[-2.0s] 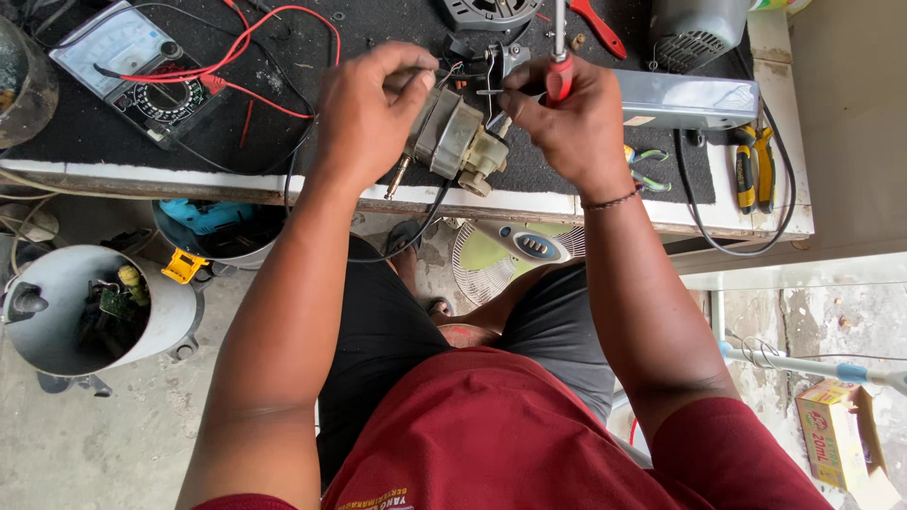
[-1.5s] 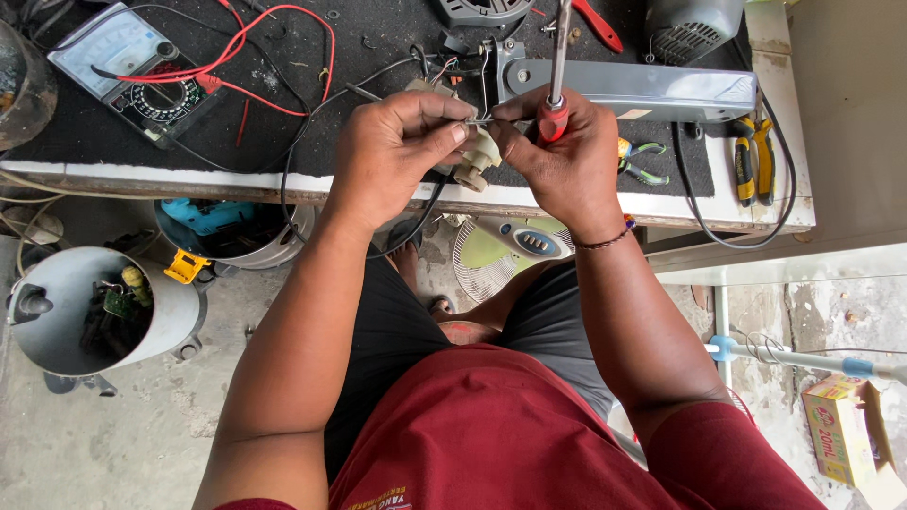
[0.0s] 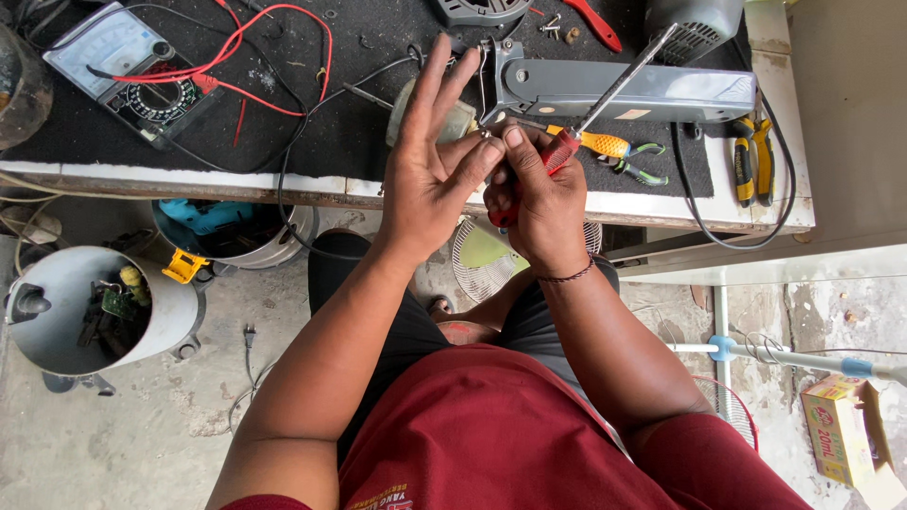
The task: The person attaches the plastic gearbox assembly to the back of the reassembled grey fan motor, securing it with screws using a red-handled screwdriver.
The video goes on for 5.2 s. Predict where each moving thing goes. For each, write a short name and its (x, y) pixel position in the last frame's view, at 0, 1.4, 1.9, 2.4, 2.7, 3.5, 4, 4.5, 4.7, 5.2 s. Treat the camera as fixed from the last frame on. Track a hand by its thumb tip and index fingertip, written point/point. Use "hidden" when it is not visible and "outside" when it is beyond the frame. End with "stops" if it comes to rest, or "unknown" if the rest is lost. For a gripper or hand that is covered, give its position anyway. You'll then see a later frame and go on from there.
red-handled screwdriver: (572, 137) (580, 141) (504, 201) (498, 193) (498, 191) (502, 172) (513, 163) (510, 174) (504, 170) (496, 168)
left hand: (487, 142)/(444, 51) (436, 166)/(399, 108) (448, 164)/(414, 122) (454, 164)/(414, 121) (453, 163)/(414, 119) (454, 160)/(404, 98) (459, 160)/(417, 119) (456, 149)/(413, 104) (453, 146)/(415, 101) (447, 137)/(412, 88)
right hand: (509, 132)/(500, 155) (591, 180)/(588, 152) (517, 230)/(517, 202) (505, 223)/(508, 193) (509, 221)/(510, 188) (512, 188)/(505, 169) (524, 174)/(527, 145) (525, 208)/(527, 163) (531, 223)/(529, 178) (516, 218)/(518, 169)

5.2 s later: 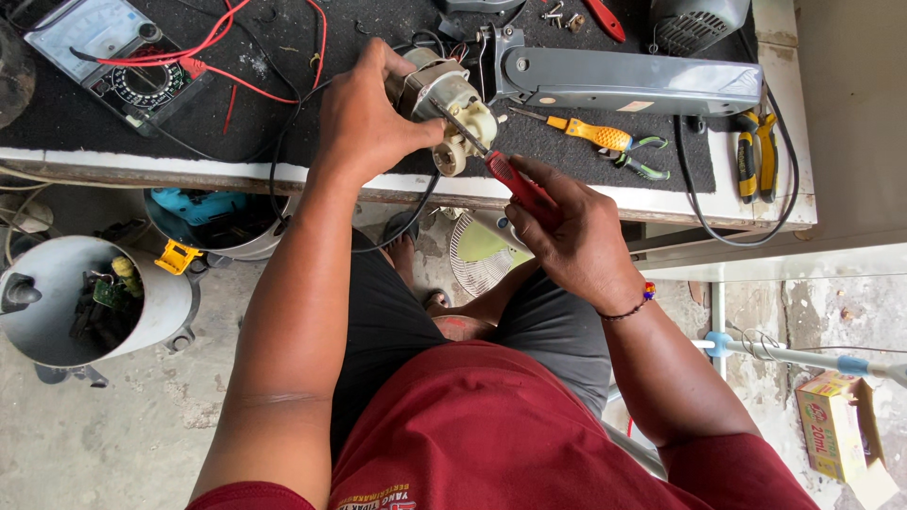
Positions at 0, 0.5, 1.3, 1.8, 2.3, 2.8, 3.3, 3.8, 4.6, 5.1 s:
red-handled screwdriver: (492, 159) (485, 148) (486, 166) (483, 170) (479, 167) (495, 168) (517, 158) stops
left hand: (442, 126)/(406, 74) (439, 121)/(406, 68) (445, 138)/(406, 81) (443, 140)/(401, 85) (443, 137)/(405, 84) (428, 137)/(407, 81) (406, 104)/(415, 89) (403, 106)/(410, 92) stops
right hand: (512, 212)/(515, 161) (503, 202)/(508, 151) (505, 195)/(493, 164) (517, 190)/(488, 178) (500, 199)/(488, 166) (519, 200)/(524, 174) (566, 159)/(553, 165) (568, 145)/(557, 155) (565, 154)/(554, 163) (572, 154)/(559, 163)

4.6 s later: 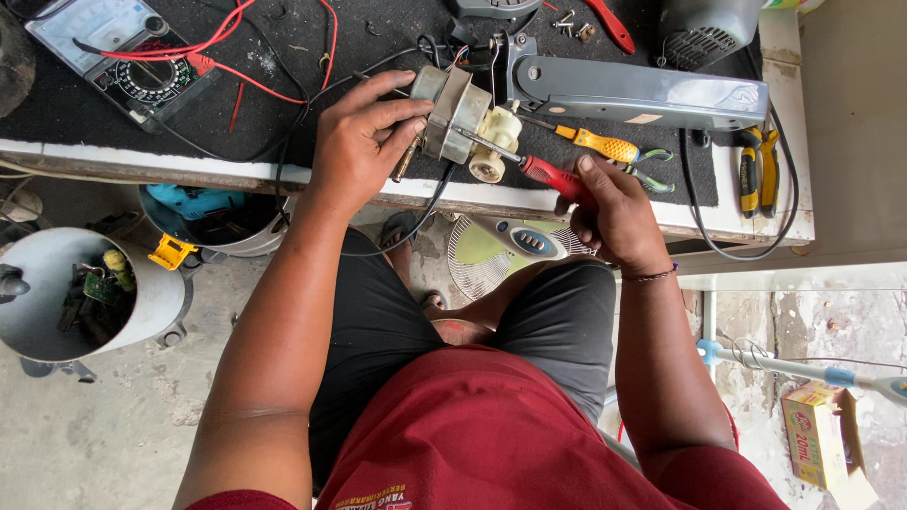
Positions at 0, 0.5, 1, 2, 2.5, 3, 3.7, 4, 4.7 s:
right hand: (576, 167)/(564, 175) (583, 166)/(569, 174) (572, 182)/(576, 168) (569, 180)/(566, 182) (567, 184)/(565, 186) (552, 204)/(558, 183) (566, 181)/(567, 199) (563, 186)/(567, 170) (562, 189)/(560, 176)

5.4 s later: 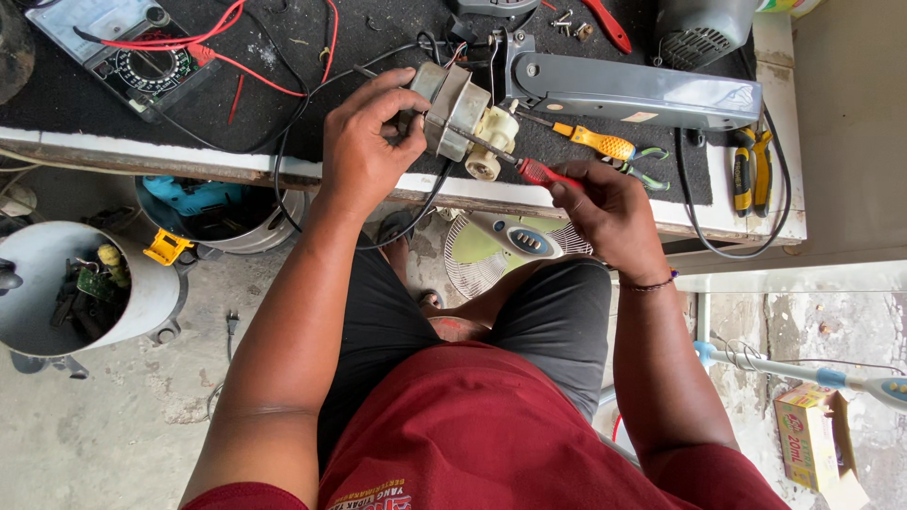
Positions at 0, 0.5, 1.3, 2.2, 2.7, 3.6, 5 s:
red-handled screwdriver: (522, 167) (521, 165) (521, 151) (526, 172) (522, 176) (602, 141) (562, 144)
left hand: (415, 120)/(427, 109) (411, 117)/(423, 103) (409, 113)/(422, 98) (412, 129)/(416, 117) (439, 131)/(448, 123) (415, 122)/(418, 112) (409, 143)/(411, 129)
right hand: (557, 185)/(552, 184) (559, 181)/(545, 167) (548, 175)/(546, 152) (551, 194)/(553, 182) (547, 198)/(547, 183) (593, 185)/(576, 153) (526, 151)/(524, 153)

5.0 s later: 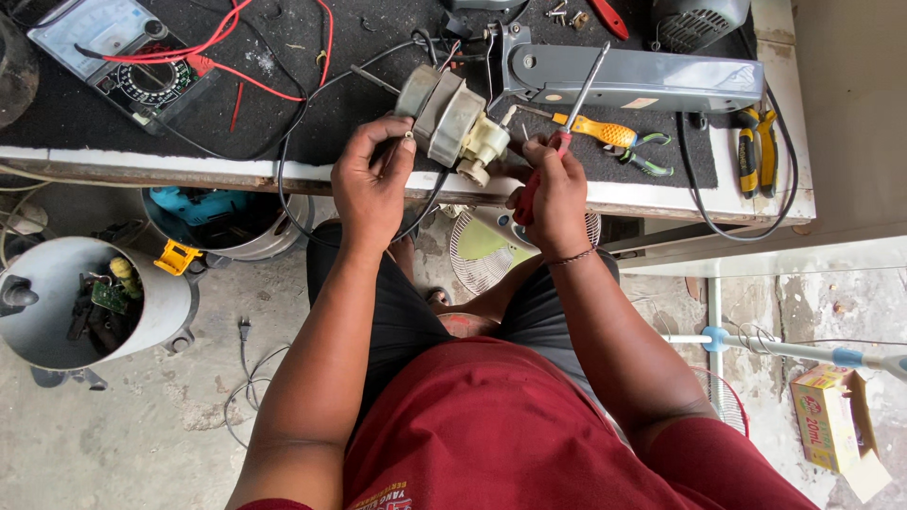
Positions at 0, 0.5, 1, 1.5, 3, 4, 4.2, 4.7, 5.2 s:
red-handled screwdriver: (563, 135) (575, 92) (611, 120) (579, 162) (558, 180) (562, 192) (562, 190) (673, 41) (659, 84)
grey fan motor with plastic gearbox: (445, 118) (455, 101) stops
long metal screw: (524, 133) (540, 90) (541, 132) (507, 177) (500, 194) (503, 204) (503, 202) hidden hidden
small metal nut: (408, 135) (433, 150) (442, 149) (495, 182) (494, 191) (500, 200) (500, 198) hidden hidden
left hand: (409, 141)/(411, 127) (432, 157)/(432, 146) (443, 156)/(443, 145) (496, 191)/(491, 172) (496, 204)/(501, 151) (495, 205)/(470, 121) (492, 200)/(473, 123) (411, 200)/(408, 164) (380, 197)/(384, 173)
right hand: (527, 144)/(525, 145) (546, 103)/(546, 106) (547, 136)/(560, 133) (516, 181)/(532, 168) (513, 196)/(505, 217) (517, 204)/(506, 231) (520, 203)/(505, 222) (618, 60)/(622, 64) unknown

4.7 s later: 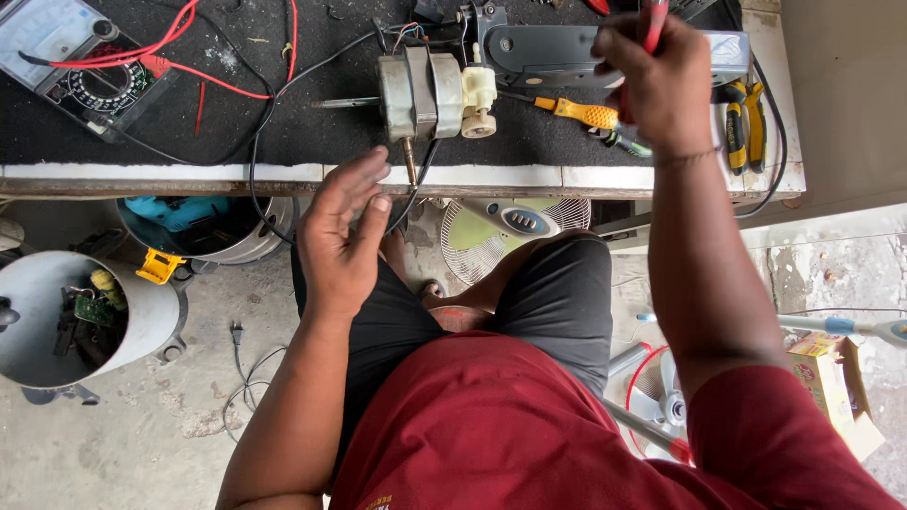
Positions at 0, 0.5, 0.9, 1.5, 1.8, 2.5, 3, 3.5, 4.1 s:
red-handled screwdriver: (652, 17) (639, 64) (630, 97) (646, 118) (647, 119) (657, 129) stops
left hand: (385, 200)/(379, 163) (354, 199)/(355, 173) (433, 141)/(370, 41) (428, 156)/(407, 33) (419, 158)/(405, 39) (416, 158)/(418, 54) (410, 145)/(395, 47) (409, 145)/(388, 51) (414, 142)/(386, 49)

